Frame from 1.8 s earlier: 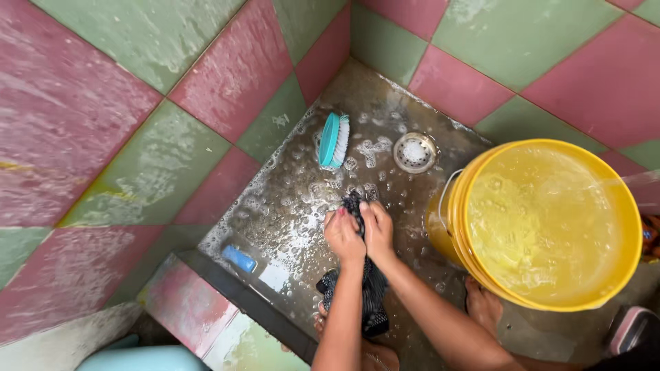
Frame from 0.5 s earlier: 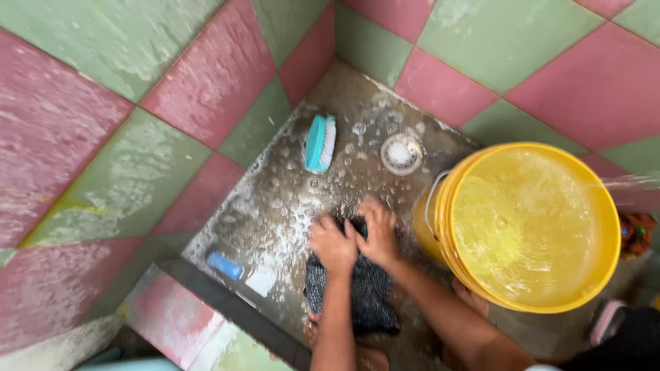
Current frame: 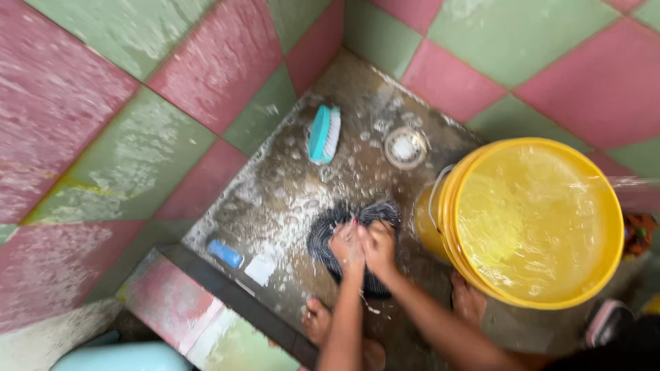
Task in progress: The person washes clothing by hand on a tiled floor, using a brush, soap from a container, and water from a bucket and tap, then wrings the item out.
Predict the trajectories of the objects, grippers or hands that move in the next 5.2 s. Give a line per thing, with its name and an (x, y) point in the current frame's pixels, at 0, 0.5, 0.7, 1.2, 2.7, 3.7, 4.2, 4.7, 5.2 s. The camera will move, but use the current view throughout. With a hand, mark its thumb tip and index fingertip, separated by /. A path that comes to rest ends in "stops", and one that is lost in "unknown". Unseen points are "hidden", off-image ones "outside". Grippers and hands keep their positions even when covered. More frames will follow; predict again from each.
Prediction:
dark patterned garment: (351, 239) (357, 263) (352, 246) (353, 225) (353, 236) (353, 236) (357, 240) (359, 234) (342, 230)
left hand: (358, 221)/(359, 225) (349, 227)/(340, 225) (316, 219)/(297, 215) (338, 210)/(347, 224) (332, 209)/(307, 194) (342, 210)/(324, 199) (350, 213)/(350, 219) (350, 213)/(337, 211) (341, 225)/(337, 230)
right hand: (363, 232)/(372, 241) (362, 235)/(371, 233) (353, 217)/(374, 198) (348, 211)/(357, 224) (379, 210)/(391, 192) (370, 214)/(378, 207) (361, 239)/(373, 225) (365, 229)/(378, 208) (350, 246)/(358, 234)

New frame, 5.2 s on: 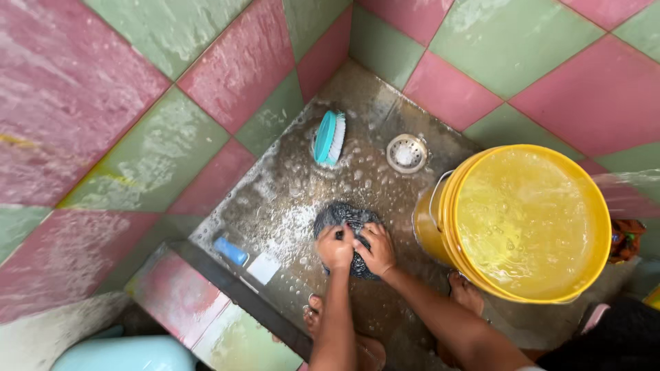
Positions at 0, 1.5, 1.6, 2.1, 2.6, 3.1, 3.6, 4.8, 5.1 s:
dark patterned garment: (348, 235) (365, 270) (371, 279) (374, 297) (374, 297) (374, 297) (374, 297) (374, 297) (368, 286)
left hand: (347, 230)/(343, 235) (357, 260)/(348, 254) (361, 274)/(350, 266) (384, 225)/(376, 216) (412, 237)/(419, 236) (364, 215)/(376, 225) (393, 226)/(400, 228) (314, 260)/(309, 268) (346, 272)/(328, 275)
right hand: (355, 249)/(362, 239) (367, 268)/(378, 245) (378, 273)/(386, 252) (396, 283)/(396, 265) (498, 210)/(478, 212) (489, 192)/(468, 192) (444, 211)/(452, 253) (509, 199)/(501, 199) (470, 206)/(435, 216)

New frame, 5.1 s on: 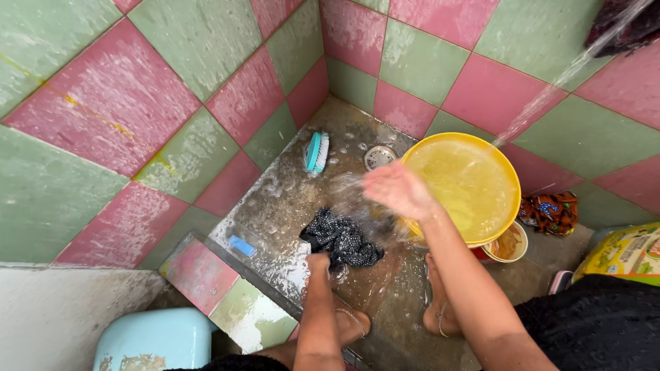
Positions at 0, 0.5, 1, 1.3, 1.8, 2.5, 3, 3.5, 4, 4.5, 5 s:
dark patterned garment: (340, 238) (358, 228) (378, 230) (378, 236) (374, 239) (384, 260) (382, 232) (378, 240) (355, 252) (349, 248) (348, 247)
red and cream plastic container: (503, 243) (503, 243) (503, 243) (503, 243) (503, 243) (503, 243) (503, 243) (503, 243) (503, 243) (483, 274) (445, 223)
left hand: (329, 239)/(316, 245) (331, 198)/(334, 206) (367, 173)/(362, 185) (364, 161)/(362, 168) (353, 200)/(354, 198) (341, 202)/(341, 194) (317, 198)/(314, 190) (326, 142)/(328, 129) (349, 228)/(347, 216) (334, 224)/(333, 213) (340, 226)/(337, 214)
right hand: (400, 160)/(377, 170) (439, 161)/(428, 160) (452, 156)/(447, 153) (420, 162)/(397, 166) (431, 166)/(419, 168) (370, 198)/(364, 177) (403, 156)/(395, 145) (382, 124)/(377, 111) (476, 276)/(490, 268) (478, 259)/(482, 256) (483, 207)/(475, 200)

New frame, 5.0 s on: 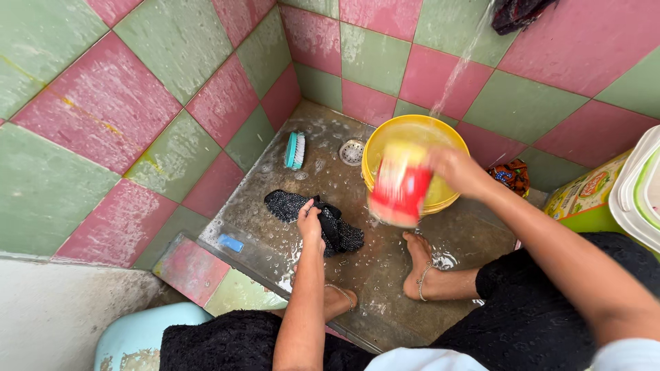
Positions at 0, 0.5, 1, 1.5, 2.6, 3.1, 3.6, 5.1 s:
dark patterned garment: (323, 221) (324, 221) (325, 206) (324, 211) (306, 174) (327, 195) (341, 194) (331, 209)
red and cream plastic container: (401, 184) (408, 173) (415, 169) (374, 184) (532, 145) (471, 209) stops
left hand: (317, 210)/(314, 200) (320, 211)/(316, 201) (307, 162)/(312, 154) (302, 160)/(306, 153) (280, 110)/(283, 99) (312, 138)/(317, 130) (340, 146)/(347, 141) (325, 165)/(308, 125)
right hand: (429, 165)/(423, 162) (424, 154)/(433, 161) (408, 173)/(418, 160) (344, 194)/(350, 166) (498, 92)/(524, 73) (465, 210)/(487, 196) (346, 186)/(361, 126) (389, 79)/(396, 34)

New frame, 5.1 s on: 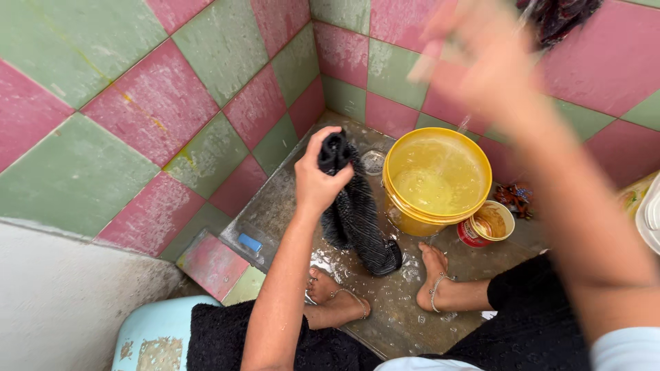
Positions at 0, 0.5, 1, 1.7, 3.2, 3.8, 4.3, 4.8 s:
left hand: (350, 164)/(336, 126) (356, 159)/(344, 128) (342, 154)/(324, 132) (346, 168)/(329, 154) (327, 156)/(315, 145) (324, 159)/(314, 147) (340, 171)/(331, 157) (340, 165)/(331, 150)

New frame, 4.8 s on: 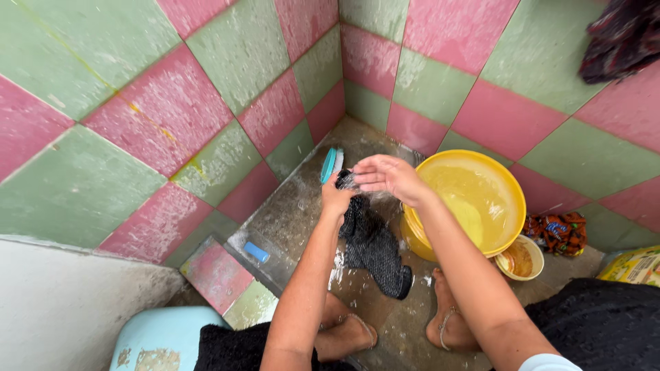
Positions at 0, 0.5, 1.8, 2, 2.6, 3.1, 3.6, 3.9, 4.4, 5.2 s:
dark patterned garment: (368, 237) (367, 235) (397, 235) (393, 268) (358, 233) (353, 222) (358, 207) (355, 197) (378, 245) (336, 212)
left hand: (361, 189)/(352, 172) (383, 169)/(369, 143) (342, 248)/(359, 231) (355, 259)/(388, 253) (297, 234)/(296, 208) (351, 252)/(352, 252) (352, 200)/(362, 201) (333, 224)/(335, 184) (334, 202)/(340, 198) (340, 224)/(325, 223)
right hand: (383, 159)/(369, 163) (370, 186)/(375, 164) (404, 196)/(383, 212) (369, 231)/(357, 268) (354, 239)/(354, 201) (359, 202)/(354, 191) (344, 209)/(357, 191) (352, 199)/(345, 203) (366, 207)/(334, 243) (354, 170)/(340, 158)

